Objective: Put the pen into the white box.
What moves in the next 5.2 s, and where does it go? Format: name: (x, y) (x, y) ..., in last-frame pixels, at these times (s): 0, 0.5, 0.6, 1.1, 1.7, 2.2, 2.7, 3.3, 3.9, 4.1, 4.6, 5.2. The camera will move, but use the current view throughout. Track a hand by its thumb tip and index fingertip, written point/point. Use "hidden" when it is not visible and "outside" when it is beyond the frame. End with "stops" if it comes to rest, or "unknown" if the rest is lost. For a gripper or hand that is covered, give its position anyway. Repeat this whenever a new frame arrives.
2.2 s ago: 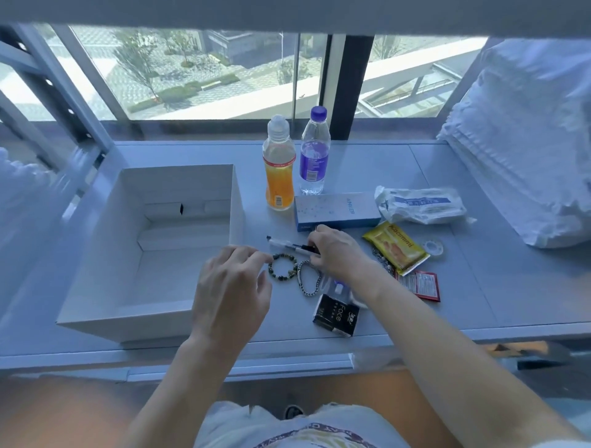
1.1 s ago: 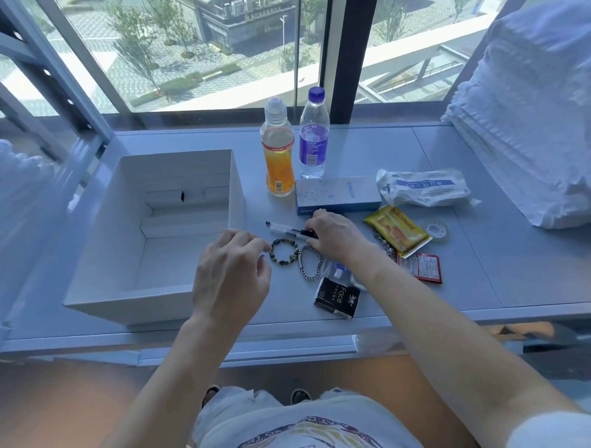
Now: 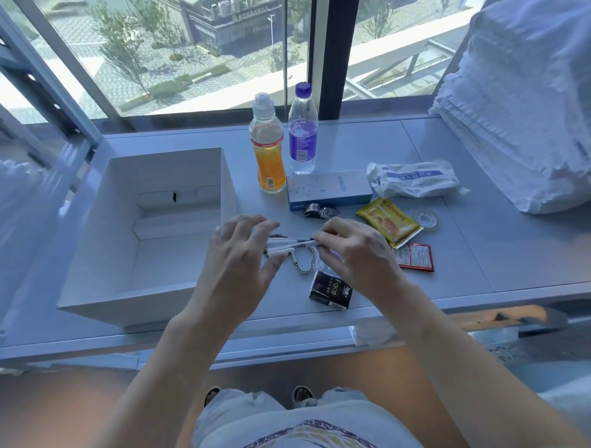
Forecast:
black and clear pens: (292, 245) (326, 244) (325, 243) (288, 230) (161, 208) (161, 187) (186, 186) (216, 202) (211, 201) (213, 201) (216, 205) (220, 222)
left hand: (281, 252)/(273, 226) (311, 251)/(308, 243) (308, 249)/(304, 244) (257, 243)/(256, 234) (141, 225)/(134, 218) (127, 194)/(139, 189) (148, 187)/(161, 187) (179, 198)/(190, 195) (201, 222)/(187, 198) (204, 224)/(191, 196) (207, 229)/(190, 210) (208, 244)/(203, 223)
right hand: (319, 242)/(319, 237) (348, 241)/(345, 229) (347, 243)/(345, 227) (325, 228)/(320, 214) (195, 210)/(190, 196) (189, 190)/(186, 186) (218, 179)/(210, 186) (221, 184)/(221, 168) (207, 233)/(213, 198) (208, 235)/(217, 197) (217, 241)/(221, 208) (229, 270)/(226, 234)

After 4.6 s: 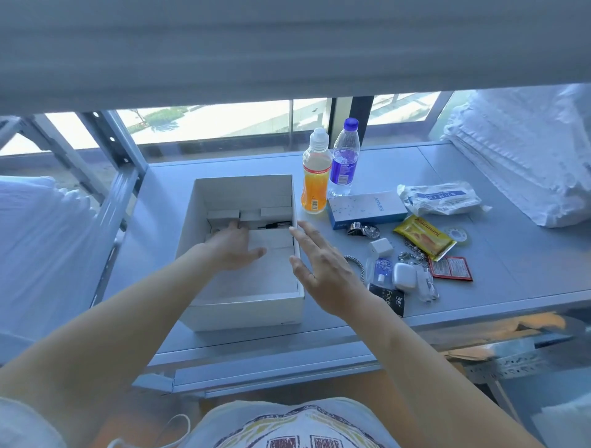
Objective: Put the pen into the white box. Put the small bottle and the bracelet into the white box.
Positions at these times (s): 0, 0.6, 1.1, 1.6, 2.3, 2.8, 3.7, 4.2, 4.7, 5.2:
black and clear pens: (270, 225) (275, 241) stops
small blue-labelled bottle: (382, 271) (382, 271) (382, 271) (382, 271) (382, 271) (382, 273) (366, 260) (363, 258) (329, 255) (261, 253)
left hand: (264, 248)/(243, 231) (267, 261)/(257, 242) (263, 256)/(259, 237) (343, 272)/(338, 246) (353, 283)/(346, 262) (353, 281)/(346, 263) (361, 275)/(354, 254) (364, 265)/(352, 250) (328, 263)/(317, 250) (246, 259)/(241, 253)
right hand: (294, 257)/(293, 228) (310, 282)/(302, 250) (311, 283)/(301, 253) (373, 271)/(367, 247) (404, 283)/(399, 264) (378, 282)/(373, 258) (361, 270)/(357, 248) (373, 266)/(364, 245) (339, 260)/(333, 237) (270, 257)/(263, 243)

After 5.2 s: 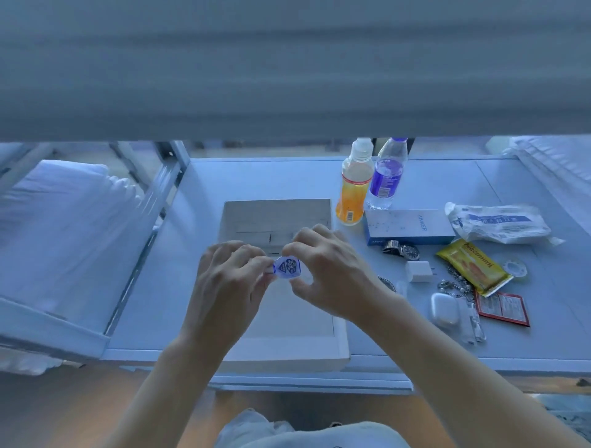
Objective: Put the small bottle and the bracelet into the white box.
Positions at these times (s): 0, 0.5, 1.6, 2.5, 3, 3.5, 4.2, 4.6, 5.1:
small blue-labelled bottle: (286, 267) (252, 244) (250, 252) stops
left hand: (269, 273)/(265, 266) (232, 269)/(234, 253) (219, 280)/(227, 260) (244, 270)/(250, 248) (352, 290)/(360, 273) (388, 314)/(390, 297) (360, 303)/(364, 290) (360, 301)/(365, 287) (344, 282)/(344, 257)
right hand: (294, 274)/(289, 257) (260, 244)/(256, 235) (255, 256)/(257, 246) (318, 261)/(316, 233) (409, 300)/(407, 274) (436, 320)/(433, 296) (353, 295)/(355, 275) (361, 288)/(361, 290) (376, 275)/(372, 270)

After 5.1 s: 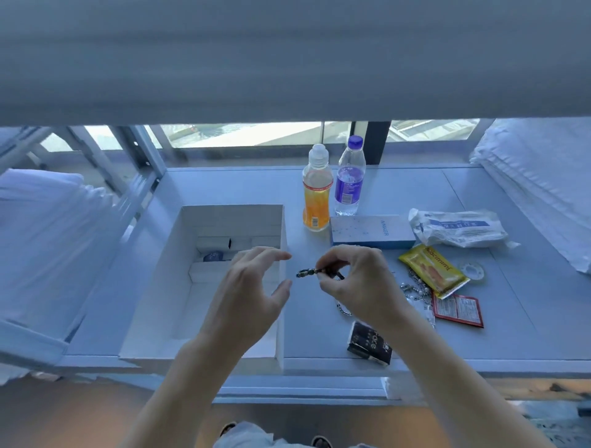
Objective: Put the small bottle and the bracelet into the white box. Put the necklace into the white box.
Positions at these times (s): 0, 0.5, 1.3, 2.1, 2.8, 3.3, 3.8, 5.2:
dark beaded bracelet: (316, 272) (241, 244) (242, 246) (251, 257) stops
silver chain necklace with pearls: (416, 288) (416, 288) (416, 288) (416, 288) (416, 288) (416, 288) (406, 287) (402, 254)
left hand: (288, 283)/(289, 258) (220, 244)/(225, 239) (220, 238)/(229, 244) (218, 247)/(227, 242) (347, 272)/(352, 262) (365, 300)/(369, 291) (367, 305)/(371, 296) (387, 272)/(390, 277)
right hand: (322, 276)/(318, 271) (263, 247)/(250, 244) (258, 237)/(249, 239) (265, 252)/(262, 252) (418, 284)/(406, 273) (433, 296)/(419, 284) (407, 286)/(406, 283) (430, 240)/(432, 234)

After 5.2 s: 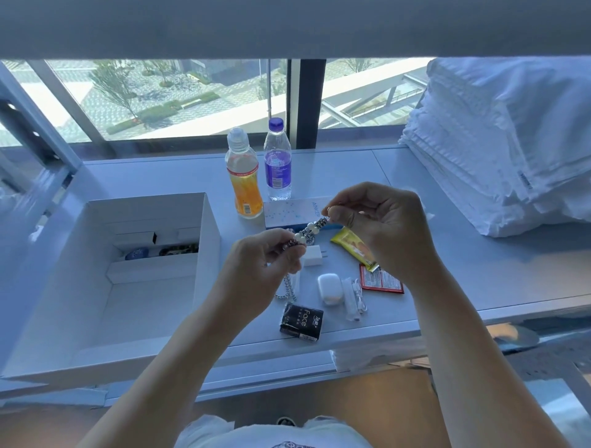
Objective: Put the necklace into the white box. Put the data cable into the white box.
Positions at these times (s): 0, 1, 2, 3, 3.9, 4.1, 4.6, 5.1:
silver chain necklace with pearls: (308, 231) (289, 259) (247, 265) (158, 234) (172, 250) stops
left hand: (298, 250)/(301, 254) (279, 245)/(284, 240) (215, 258)/(217, 255) (123, 236)/(125, 238) (115, 227)/(123, 222) (140, 230)/(145, 223) (216, 235)/(221, 229) (278, 250)/(283, 243)
right hand: (332, 215)/(334, 209) (303, 284)/(300, 274) (271, 277)/(266, 272) (180, 224)/(180, 231) (195, 224)/(190, 219) (211, 232)/(205, 221) (296, 246)/(290, 233) (351, 268)/(346, 255)

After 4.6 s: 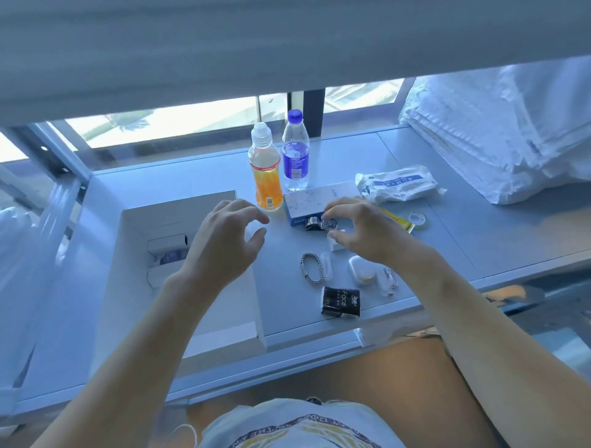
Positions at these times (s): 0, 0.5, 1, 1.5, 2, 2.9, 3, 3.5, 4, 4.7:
coiled white data cable: (386, 281) (386, 281) (386, 281) (382, 275) (379, 269) (389, 272) (389, 273) (393, 275) (397, 273) (340, 260)
left hand: (261, 230)/(265, 223) (317, 238)/(321, 231) (304, 244)/(307, 238) (306, 245)/(309, 240) (305, 246)/(309, 240) (306, 247)/(311, 243) (306, 247)/(311, 243) (306, 249)/(312, 244) (320, 261)/(327, 252) (333, 273)/(338, 241)
right hand: (333, 232)/(324, 220) (382, 247)/(376, 236) (386, 258)/(381, 248) (362, 279)/(358, 257) (372, 280)/(371, 248) (391, 282)/(391, 266) (391, 283)/(392, 266) (395, 286)/(393, 265) (396, 285)/(402, 268) (343, 275)/(351, 255)

